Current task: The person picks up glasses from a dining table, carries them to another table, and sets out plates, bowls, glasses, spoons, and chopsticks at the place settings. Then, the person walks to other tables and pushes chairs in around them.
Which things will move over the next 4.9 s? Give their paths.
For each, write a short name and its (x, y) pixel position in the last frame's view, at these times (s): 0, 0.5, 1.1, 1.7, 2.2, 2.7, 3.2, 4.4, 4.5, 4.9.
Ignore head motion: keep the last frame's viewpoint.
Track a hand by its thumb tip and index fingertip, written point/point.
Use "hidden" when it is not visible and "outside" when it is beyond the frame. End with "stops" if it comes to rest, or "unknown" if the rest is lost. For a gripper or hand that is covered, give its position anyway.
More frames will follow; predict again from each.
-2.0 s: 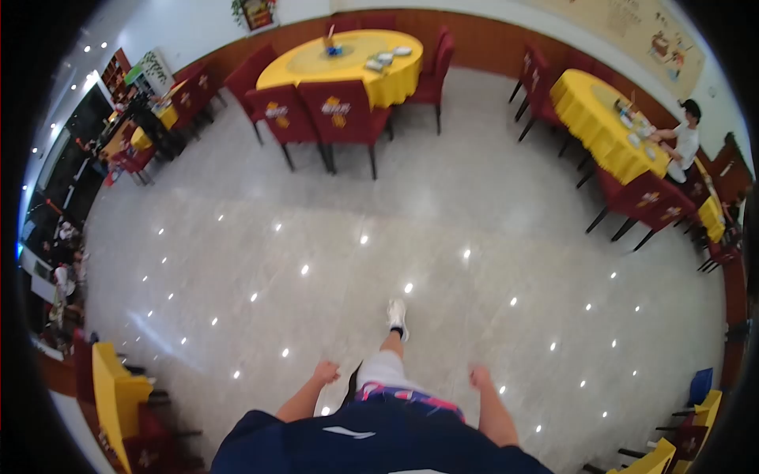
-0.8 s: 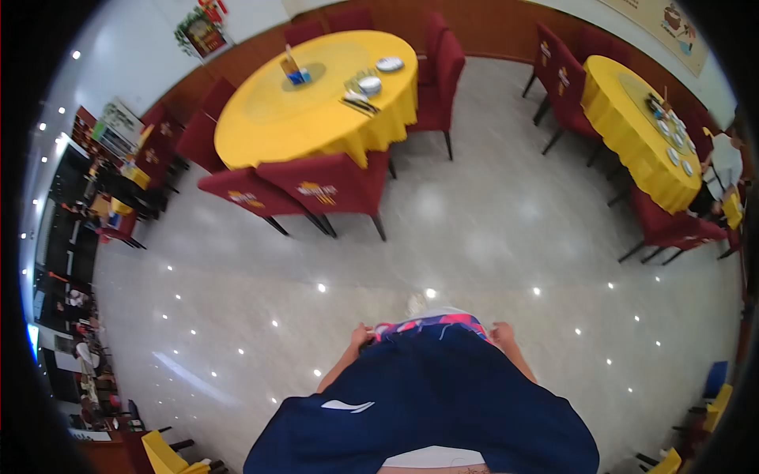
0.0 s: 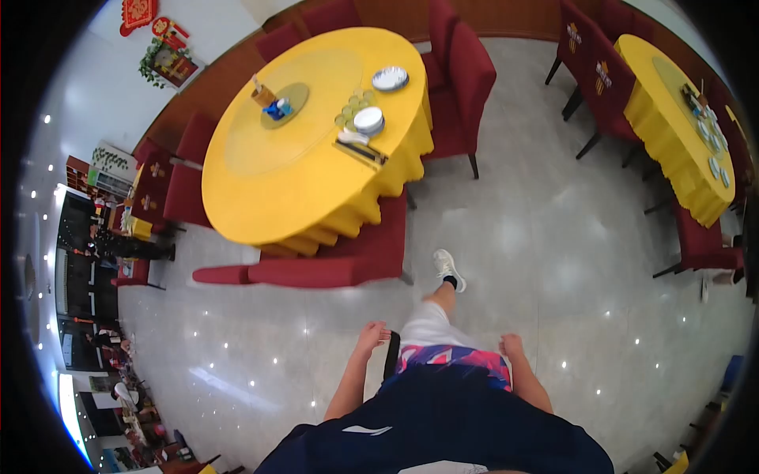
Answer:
green-tinted drinking glass: hidden (364, 103) (364, 103) (364, 103) (365, 103) (402, 74) (424, 64) (412, 120) (419, 150) (428, 262)
green-tinted drinking glass: hidden (367, 95) (367, 95) (367, 95) (382, 85) (399, 74) (416, 65) (397, 140) (401, 171) (418, 291)
green-tinted drinking glass: hidden (354, 100) (354, 100) (354, 100) (354, 100) (354, 100) hidden (432, 164) (445, 192) (492, 297)
clear drinking glass: hidden (359, 92) (359, 92) (359, 92) (359, 92) (359, 92) (364, 90) (404, 166) (415, 199) (471, 319)
left hand: (382, 323)/(385, 324) (396, 193)/(400, 197) (368, 208)/(370, 212) (442, 204)/(447, 216) (412, 175)/(415, 186) (360, 84)/(347, 80) (368, 92)/(357, 88) (386, 183)/(395, 164) (404, 216)/(410, 195) (465, 335)/(470, 312)
right hand: (500, 337)/(499, 339) (476, 122)/(476, 116) (365, 96)/(360, 91) (368, 101)/(357, 97) (365, 106)/(361, 100) (397, 68)/(400, 73) (416, 61)/(418, 66) (371, 134)/(386, 145) (376, 168)/(393, 180) (404, 307)/(427, 305)

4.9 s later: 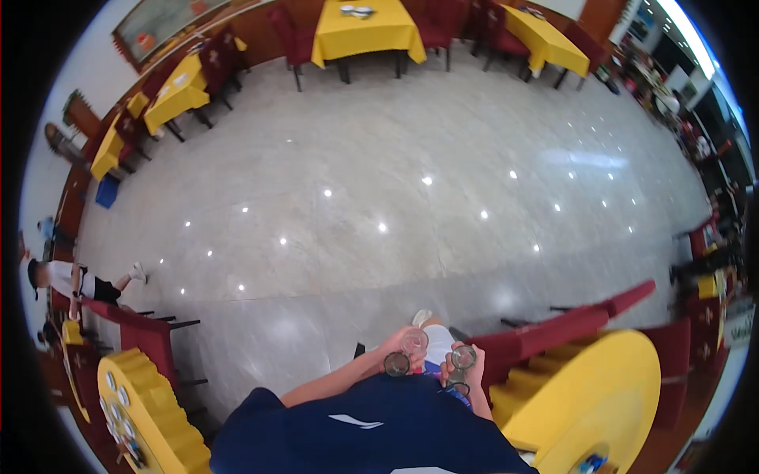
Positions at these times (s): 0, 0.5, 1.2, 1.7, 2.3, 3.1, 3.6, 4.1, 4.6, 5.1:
green-tinted drinking glass: (458, 386) (459, 201) (438, 66) (430, 34) (408, 7) (382, 13) (376, 7) stops
green-tinted drinking glass: (463, 358) (455, 178) (432, 58) (421, 29) (399, 7) hidden hidden (386, 5) stops
green-tinted drinking glass: (396, 364) (403, 188) (390, 79) (390, 35) (383, 3) outside outside (352, 2) outside (379, 2)
clear drinking glass: (414, 342) (415, 169) (391, 69) (394, 30) (385, 1) outside outside (351, 1) outside (385, 1)
left hand: (416, 325)/(417, 350) (409, 156)/(420, 170) (385, 65)/(397, 72) (390, 28)/(398, 32) (379, 2)/(382, 5) (369, 1)/(368, 3) outside (350, 3)/(349, 5) outside (385, 5)/(384, 4)
right hand: (475, 343)/(455, 349) (468, 161)/(450, 167) (431, 56)/(423, 52) (427, 26)/(416, 24) (402, 1)/(398, 5) (381, 11)/(382, 10) (376, 6)/(378, 5) (386, 4)/(386, 3) (396, 7)/(397, 8) (410, 15)/(413, 17)

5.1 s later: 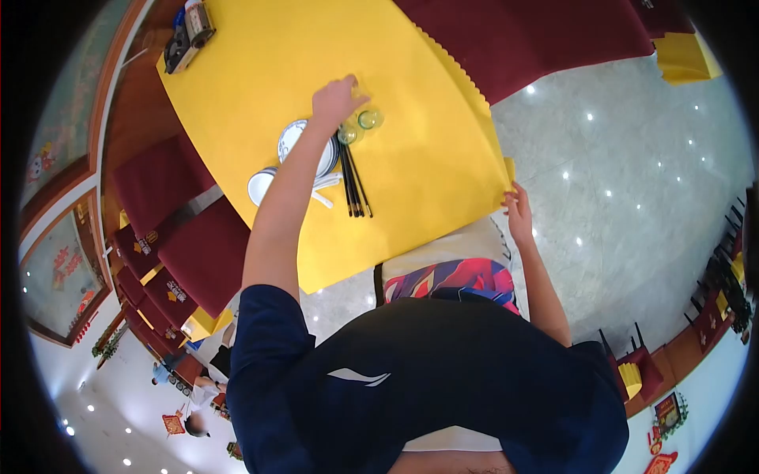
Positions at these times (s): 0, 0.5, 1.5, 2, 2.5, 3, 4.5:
green-tinted drinking glass: (342, 115) (334, 128) (318, 159) hidden hidden hidden hidden
clear drinking glass: (355, 91) (358, 96) (342, 142) hidden hidden hidden hidden
left hand: (366, 99)/(352, 85) (371, 94)/(348, 87) (314, 217)/(330, 216) (402, 299)/(403, 290) (471, 343)/(469, 334) (502, 343)/(506, 338) (528, 409)/(528, 405)
right hand: (509, 197)/(513, 183) (509, 193)/(513, 180) (467, 315)/(476, 308) (457, 357)/(458, 350) (434, 378)/(431, 372) (452, 385)/(449, 381) (482, 424)/(479, 419)

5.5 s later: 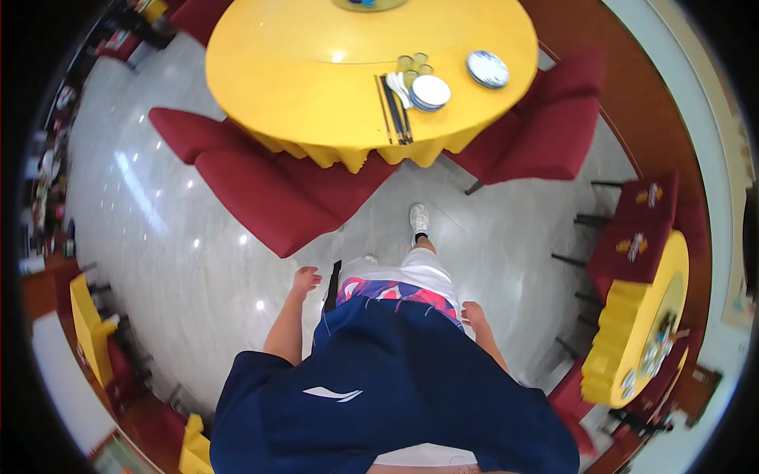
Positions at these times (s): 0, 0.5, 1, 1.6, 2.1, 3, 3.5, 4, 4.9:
left hand: (316, 268)/(319, 269) (368, 306)/(367, 306) (381, 370)/(384, 368) (339, 409)/(338, 403) (364, 461)/(367, 457) outside outside outside outside
right hand: (463, 303)/(463, 302) (474, 183)/(474, 187) (382, 256)/(382, 254) (316, 331)/(318, 326) (242, 402)/(243, 398) (278, 463)/(278, 459) outside/(277, 472) outside outside

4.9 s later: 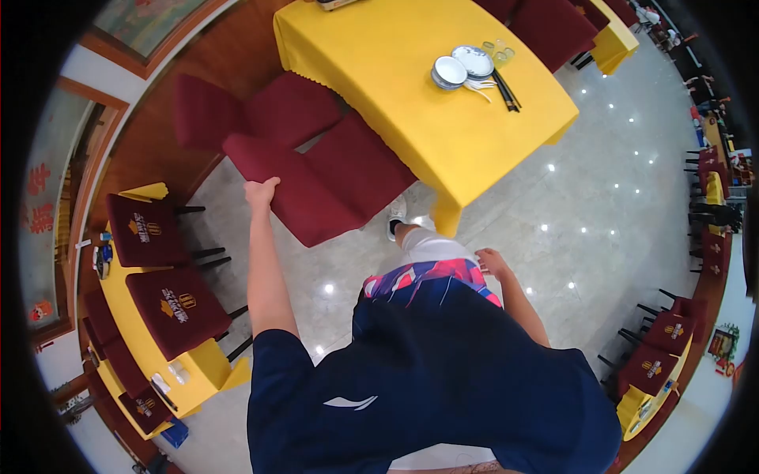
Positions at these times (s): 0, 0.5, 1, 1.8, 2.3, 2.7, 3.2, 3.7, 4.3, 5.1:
maroon covered dining chair: (318, 190) (305, 177) (287, 161) (334, 89) stops
blue floral white plate: (472, 62) (472, 62) (472, 62) (472, 62) (472, 62) (474, 64) (460, 32) (376, 24) stops
left hand: (276, 178)/(253, 184) (263, 184)/(244, 182) (239, 177)/(219, 184) (218, 136)/(221, 141) (216, 139)/(219, 146) (220, 135)/(220, 142) (219, 134)/(219, 141) (218, 131)/(218, 141) (216, 141)/(217, 149) (215, 153)/(215, 159)
right hand: (476, 253)/(475, 255) (451, 169)/(450, 177) (432, 142)/(433, 145) (443, 125)/(442, 130) (478, 75)/(484, 87) (479, 74)/(487, 88) (473, 44)/(469, 50) (386, 27)/(384, 36) (397, 27)/(397, 38) (478, 75)/(480, 89)

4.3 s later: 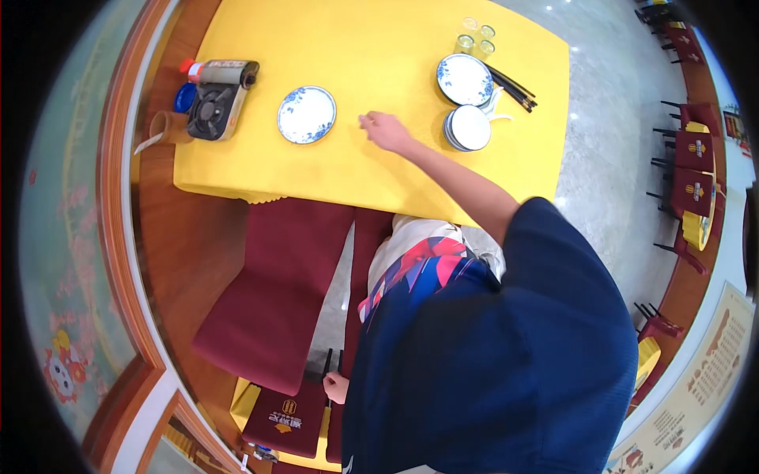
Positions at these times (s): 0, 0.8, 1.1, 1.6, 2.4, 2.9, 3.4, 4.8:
blue floral white plate: (465, 79) (465, 79) (465, 79) (454, 85) (445, 183) stops
small white bowl with blue rim: (470, 127) (470, 127) (470, 127) (470, 127) (470, 127) (470, 127) (468, 127) (311, 111)
right hand: (365, 115)/(371, 124) (480, 92)/(488, 105) (483, 90)/(489, 102) (488, 94)/(498, 112) (469, 182)/(471, 190) (481, 149)/(485, 161) (482, 138)/(489, 153) (348, 121)/(359, 140)

